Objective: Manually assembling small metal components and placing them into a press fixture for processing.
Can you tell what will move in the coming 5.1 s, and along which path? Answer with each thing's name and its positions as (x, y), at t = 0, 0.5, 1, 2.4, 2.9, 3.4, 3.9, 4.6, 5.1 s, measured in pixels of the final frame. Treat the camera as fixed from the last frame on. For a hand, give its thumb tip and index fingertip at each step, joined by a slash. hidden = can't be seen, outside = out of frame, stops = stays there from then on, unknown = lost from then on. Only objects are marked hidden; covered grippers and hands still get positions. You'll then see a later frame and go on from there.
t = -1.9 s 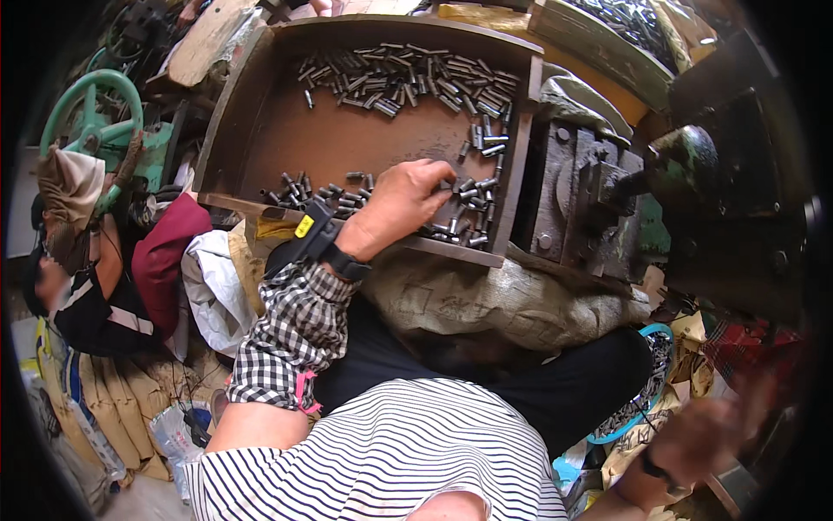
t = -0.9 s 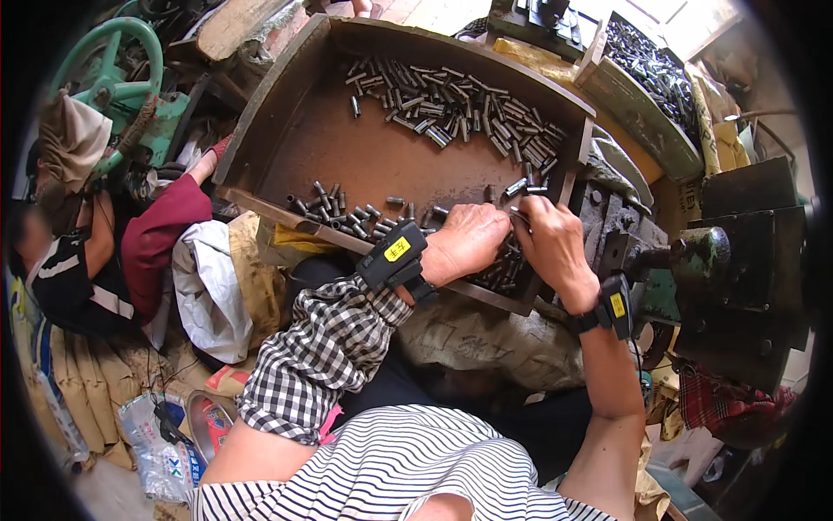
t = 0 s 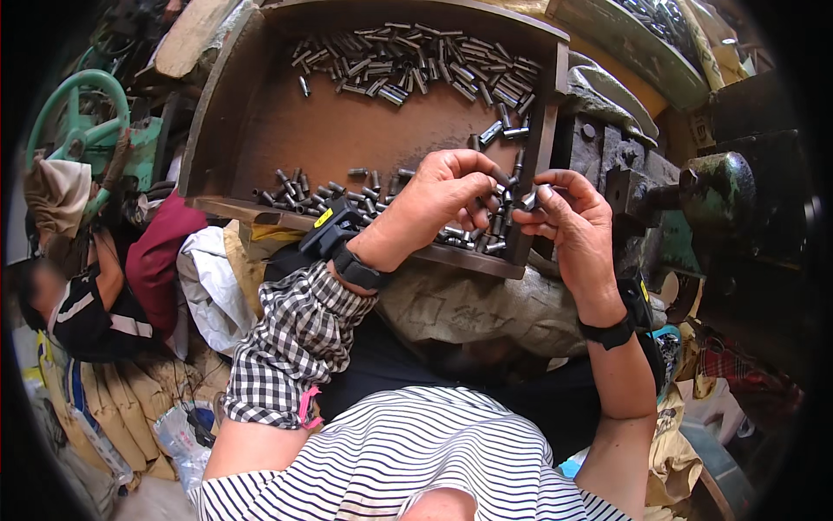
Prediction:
bunch of small metal sleeves: (498, 190) (508, 198) (509, 206) (461, 188) (483, 175) (482, 174) (483, 180) (458, 154) (438, 143)
short steel pin: (531, 198) (523, 193) (521, 213) hidden hidden hidden hidden hidden hidden
left hand: (492, 179)/(501, 181) (506, 184)/(513, 182) (516, 220)/(521, 197) (465, 193)/(460, 190) (485, 176)/(492, 179) (487, 172)/(493, 179) (500, 181)/(505, 193) (455, 156)/(469, 141) (448, 153)/(454, 142)
right hand: (545, 187)/(539, 185) (549, 187)/(540, 192) (540, 205)/(537, 208) (509, 207)/(513, 195) (535, 191)/(531, 190) (534, 194)/(534, 193) (515, 206)/(525, 205) (516, 135)/(510, 122) (495, 160)/(510, 150)

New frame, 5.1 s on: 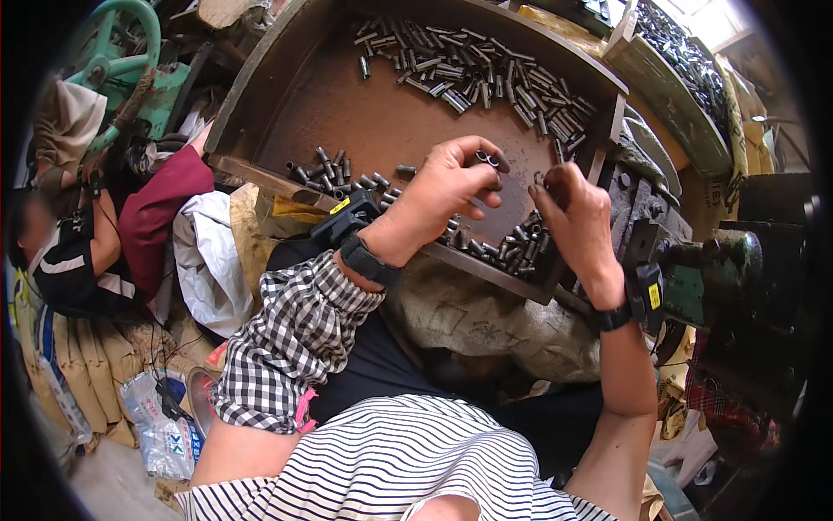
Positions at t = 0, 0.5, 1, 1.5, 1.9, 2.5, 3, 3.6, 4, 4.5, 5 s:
bunch of small metal sleeves: (491, 162) (506, 180) (521, 199) (499, 166) (527, 210) (528, 214) (527, 212) (530, 222) (528, 238) (534, 239) (526, 213)
short steel pin: hidden (523, 246) (540, 231) (526, 253) (560, 236) (558, 234) (552, 236) (558, 245) (545, 257) (557, 258) (549, 241)
left hand: (499, 174)/(506, 164) (485, 164)/(490, 159) (541, 217)/(535, 212) (519, 181)/(513, 179) (540, 227)/(537, 222) (541, 231)/(541, 224) (539, 234)/(541, 227) (546, 242)/(550, 235) (545, 274)/(540, 259) (554, 265)/(549, 249) (542, 233)/(542, 226)
right hand: (539, 190)/(554, 184) (533, 261)/(541, 247) (547, 237)/(548, 234) (536, 259)/(538, 251) (575, 237)/(566, 232) (578, 234)/(572, 232) (574, 238)/(569, 234) (580, 243)/(580, 238) (566, 253)/(566, 247) (579, 245)/(578, 241) (566, 243)/(555, 254)

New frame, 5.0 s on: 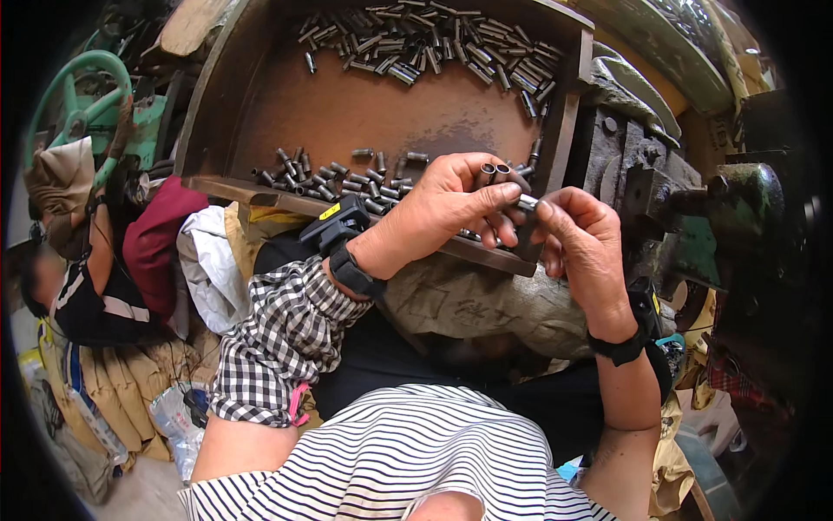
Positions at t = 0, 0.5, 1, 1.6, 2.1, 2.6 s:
green press handwheel wrapped in red plaid cloth: (747, 375) (747, 375) (747, 375) (800, 326) (790, 377) hidden
bunch of small metal sleeves: (496, 176) (504, 186) (468, 161) (548, 169) (594, 152) (614, 165)
short steel pin: (527, 203) (536, 211) (503, 175) (577, 187) (612, 167) (629, 183)
left hand: (515, 196)/(518, 188) (527, 210)/(528, 206) (486, 169)/(486, 164) (563, 181)/(560, 176) (603, 160)/(598, 163) (626, 182)/(624, 179)
right hand: (547, 203)/(538, 217) (547, 206)/(535, 218) (701, 403)/(708, 379) (769, 379)/(779, 359) unknown

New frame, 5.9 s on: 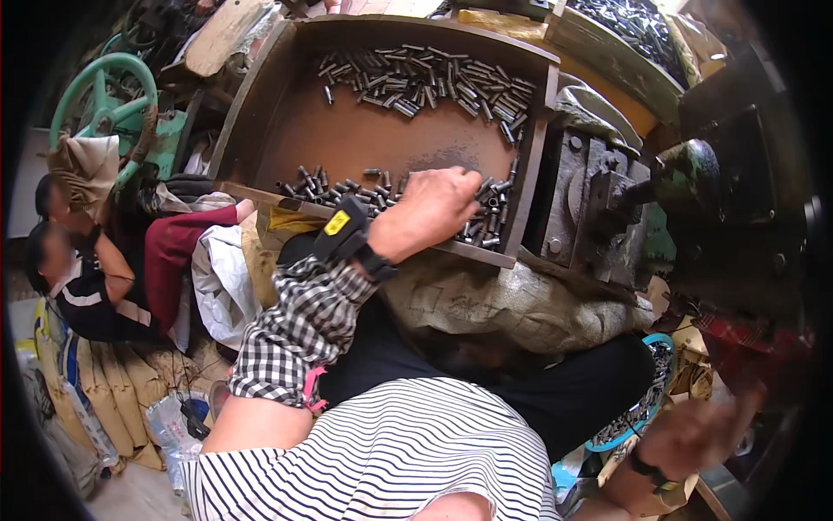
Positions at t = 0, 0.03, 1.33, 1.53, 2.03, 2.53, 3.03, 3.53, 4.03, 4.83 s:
bunch of small metal sleeves: hidden hidden (472, 180) (472, 179) (496, 186) (502, 215) (479, 178) hidden hidden (495, 180)
short steel pin: hidden hidden (491, 193) (504, 193) (507, 197) (514, 219) hidden hidden hidden hidden
left hand: (474, 204)/(465, 189) (477, 206)/(466, 192) (478, 187)/(479, 176) (483, 185)/(488, 180) (490, 186)/(497, 184) (504, 221)/(513, 213) (474, 186)/(490, 176) (476, 213)/(473, 200) (484, 215)/(480, 199) (495, 185)/(506, 187)
right hand: (716, 391)/(741, 377) (672, 366)/(696, 350) (495, 195)/(502, 185) (514, 198)/(518, 195) (523, 200)/(519, 200) (526, 209)/(526, 206) (516, 144)/(524, 137) (510, 152)/(517, 141) (512, 205)/(519, 195) (535, 193)/(533, 198)

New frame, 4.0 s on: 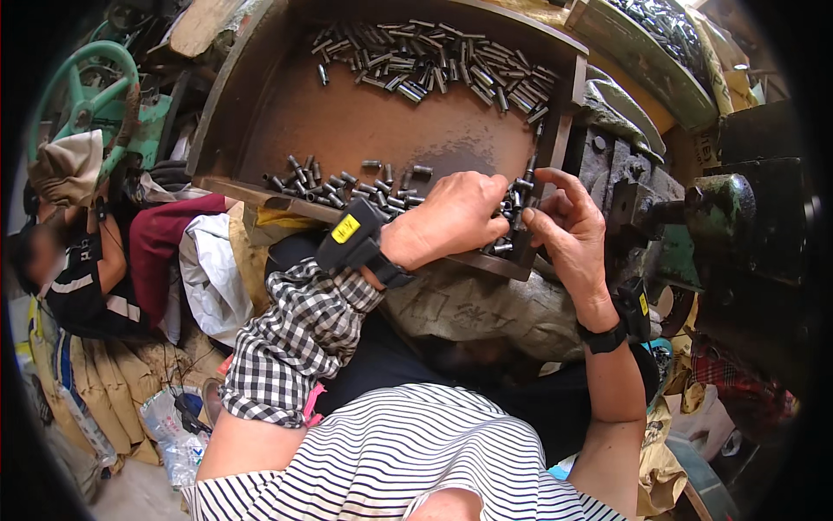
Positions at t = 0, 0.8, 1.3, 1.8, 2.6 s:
bunch of small metal sleeves: hidden (513, 181) (513, 181) (516, 203) (506, 202)
short steel pin: (526, 216) (534, 202) (537, 199) (542, 214) (529, 227)
left hand: (497, 216)/(492, 197) (514, 187)/(524, 188) (522, 194)/(531, 187) (536, 218)/(543, 207) (521, 219)/(521, 216)
right hand: (531, 210)/(538, 198) (556, 198)/(552, 201) (561, 199)/(560, 202) (562, 207)/(564, 210) (548, 236)/(549, 231)

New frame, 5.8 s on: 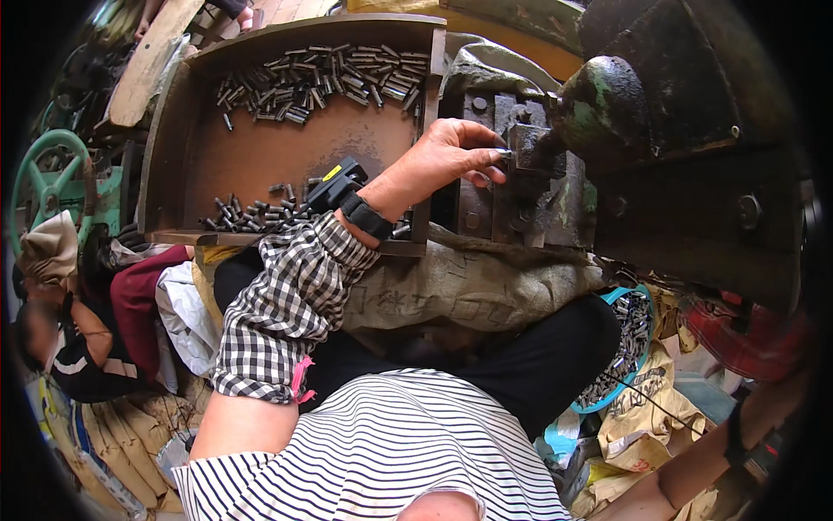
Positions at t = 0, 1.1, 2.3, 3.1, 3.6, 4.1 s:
green press handwheel wrapped in red plaid cloth: (752, 336) (729, 318) stops
hollow metal sleeve: hidden hidden hidden hidden (387, 128) (389, 180)
left hand: (500, 151)/(503, 146) (402, 199)/(402, 179) (334, 167)/(318, 165) (350, 186)/(341, 181) (354, 182)/(341, 177) (376, 186)/(383, 186)

